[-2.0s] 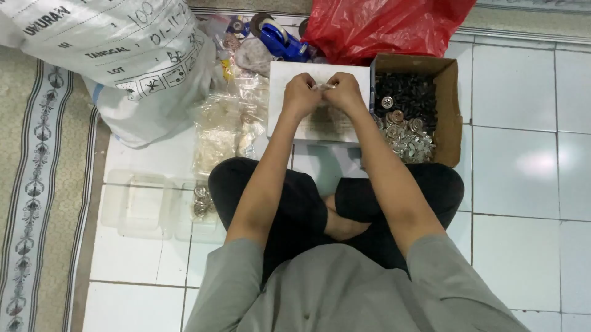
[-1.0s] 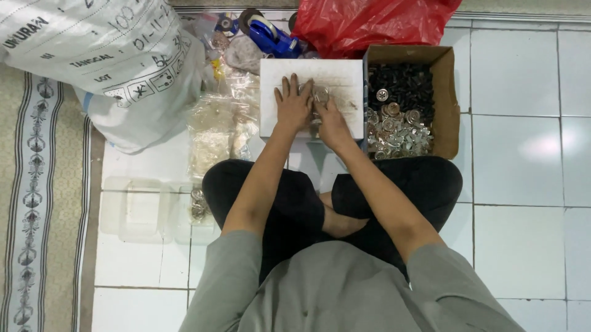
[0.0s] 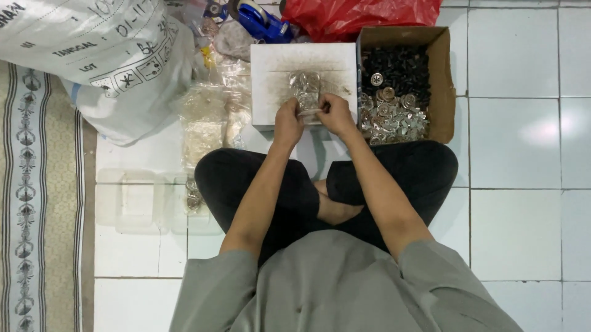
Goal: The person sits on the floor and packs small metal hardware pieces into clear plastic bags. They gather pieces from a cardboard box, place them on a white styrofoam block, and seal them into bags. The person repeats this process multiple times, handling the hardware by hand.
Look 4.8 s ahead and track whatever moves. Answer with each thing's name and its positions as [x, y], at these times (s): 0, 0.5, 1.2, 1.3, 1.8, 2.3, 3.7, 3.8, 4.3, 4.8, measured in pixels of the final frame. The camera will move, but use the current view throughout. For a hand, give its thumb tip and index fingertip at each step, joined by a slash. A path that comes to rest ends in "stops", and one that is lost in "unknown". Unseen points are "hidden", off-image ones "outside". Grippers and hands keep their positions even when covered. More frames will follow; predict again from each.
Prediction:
clear plastic bag filled with metal pieces: [306, 92] [308, 86] [307, 88] [307, 85] [308, 84] [307, 86] [313, 80] stops
left hand: [298, 116]/[299, 112] [308, 97]/[308, 87] [304, 118]/[303, 100] [301, 115]/[300, 111] [301, 115]/[301, 108] [299, 130]/[295, 129] [316, 125]/[312, 104] [312, 119]/[312, 107] [308, 116]/[304, 116] [307, 131]/[302, 120]
right hand: [319, 112]/[318, 107] [317, 112]/[315, 105] [319, 119]/[320, 116] [315, 116]/[314, 114] [308, 130]/[303, 95] [308, 124]/[302, 99] [331, 124]/[333, 123] [331, 119]/[335, 117] [326, 113]/[329, 110] [327, 120]/[318, 110]

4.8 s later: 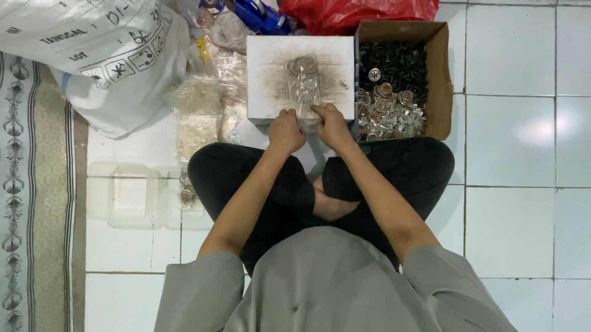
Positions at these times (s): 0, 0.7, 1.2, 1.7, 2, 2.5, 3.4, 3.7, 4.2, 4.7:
clear plastic bag filled with metal pieces: [304, 83] [304, 83] [304, 80] [306, 83] [307, 82] [304, 78] [301, 73] stops
left hand: [300, 132]/[295, 122] [300, 158]/[305, 114] [298, 102]/[300, 97] [298, 115]/[299, 115] [304, 112]/[304, 110] [298, 90]/[295, 94] [311, 112]/[302, 83] [312, 111]/[302, 83] [308, 110]/[306, 85] [320, 124]/[311, 86]
right hand: [320, 122]/[311, 111] [315, 146]/[312, 116] [319, 101]/[318, 94] [319, 126]/[314, 98] [321, 106]/[319, 104] [316, 84]/[320, 87] [310, 103]/[313, 78] [310, 102]/[313, 78] [307, 101]/[312, 79] [308, 53]/[307, 44]

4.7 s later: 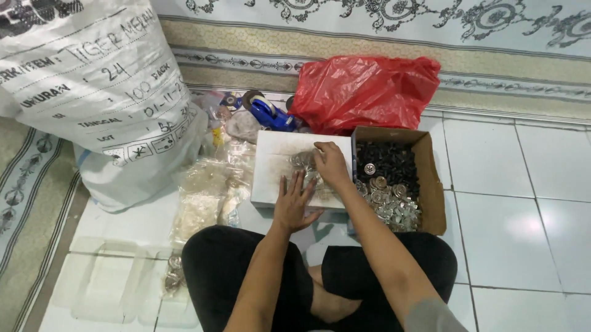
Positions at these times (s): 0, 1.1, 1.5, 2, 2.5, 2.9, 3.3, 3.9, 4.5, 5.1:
clear plastic bag filled with metal pieces: [305, 166] [303, 162] [303, 162] [304, 160] [304, 160] [305, 162] [304, 163] [303, 165] [306, 163] [270, 160]
left hand: [323, 213]/[316, 179] [320, 213]/[315, 177] [320, 212]/[315, 176] [315, 213]/[315, 175] [314, 212]/[315, 174] [315, 212]/[316, 175] [314, 213]/[313, 180] [314, 206]/[309, 176] [304, 168]/[304, 165] [252, 149]/[262, 152]
right hand: [314, 151]/[314, 143] [286, 114]/[285, 114] [280, 115]/[285, 117] [290, 125]/[292, 123] [297, 118]/[298, 116] [313, 166]/[322, 159] [311, 168]/[321, 163] [308, 172]/[328, 177] [315, 178]/[317, 170] [306, 173]/[306, 170]

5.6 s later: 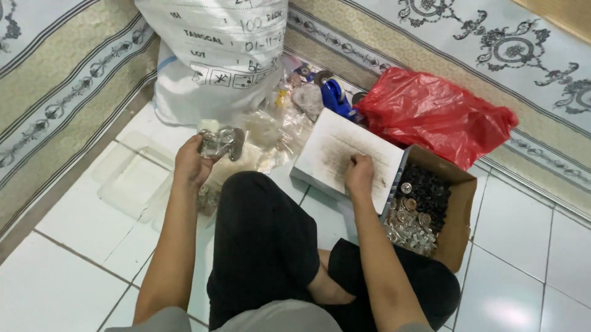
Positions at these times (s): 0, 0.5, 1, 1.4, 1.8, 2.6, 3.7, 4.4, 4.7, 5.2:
clear plastic bag filled with metal pieces: [221, 143] [190, 196] [207, 206] stops
bunch of round silver metal pieces: hidden hidden hidden hidden hidden hidden hidden [405, 210] [415, 210] [392, 194]
left hand: [200, 136]/[207, 133] [166, 207]/[171, 201] [185, 208]/[175, 192] [205, 195]/[193, 192] [253, 162]/[246, 151] [335, 153]/[343, 138] [356, 211]/[362, 210] [376, 199]/[380, 197] [423, 208]/[406, 199] [398, 194]/[394, 190]
right hand: [352, 161]/[352, 159] [354, 162]/[355, 161] [381, 182]/[383, 178] [400, 232]/[405, 231] [406, 222]/[411, 231] [348, 143]/[356, 136] [384, 224]/[410, 209] [408, 210]/[411, 211] [418, 198]/[417, 201] [419, 197]/[421, 196]

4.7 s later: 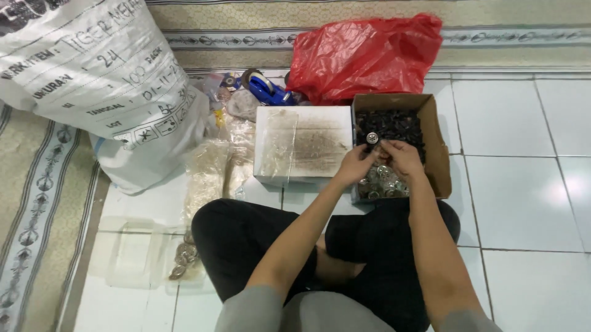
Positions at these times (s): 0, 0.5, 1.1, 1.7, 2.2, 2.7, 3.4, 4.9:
bunch of round silver metal pieces: [380, 153] [356, 149] [322, 155] [325, 151] [324, 142] [312, 136] [301, 133] [301, 138]
left hand: [380, 150]/[367, 147] [360, 146]/[357, 143] [321, 147]/[324, 145] [324, 144]/[326, 142] [324, 140]/[319, 135] [302, 138]/[297, 126] [290, 148]/[279, 131] [387, 149]/[377, 144]
right hand: [377, 141]/[380, 143] [377, 140]/[381, 137] [363, 172]/[359, 154] [380, 151]/[384, 145] [326, 139]/[328, 135] [322, 137]/[324, 127] [298, 159]/[307, 137] [379, 157]/[383, 148]

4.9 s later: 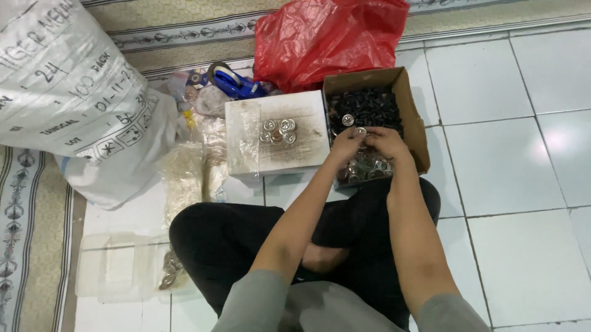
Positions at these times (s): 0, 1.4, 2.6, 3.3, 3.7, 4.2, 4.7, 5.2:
bunch of round silver metal pieces: [361, 134] [363, 133] [287, 129] [285, 126] [281, 136] [281, 136] [281, 136] hidden
bunch of round silver metal pieces: hidden hidden hidden hidden [378, 134] [369, 139] [361, 126] [295, 127]
left hand: [366, 132]/[357, 128] [355, 129]/[354, 127] [288, 139]/[276, 119] [306, 142]/[305, 129] [350, 140]/[351, 139] [353, 141]/[354, 140] [355, 127]/[358, 123] [290, 135]/[286, 121]
right hand: [359, 141]/[363, 131] [365, 132]/[371, 125] [313, 121]/[312, 113] [360, 112]/[360, 112] [383, 139]/[386, 138] [366, 144]/[367, 142] [364, 123]/[365, 124] [299, 127]/[301, 120]

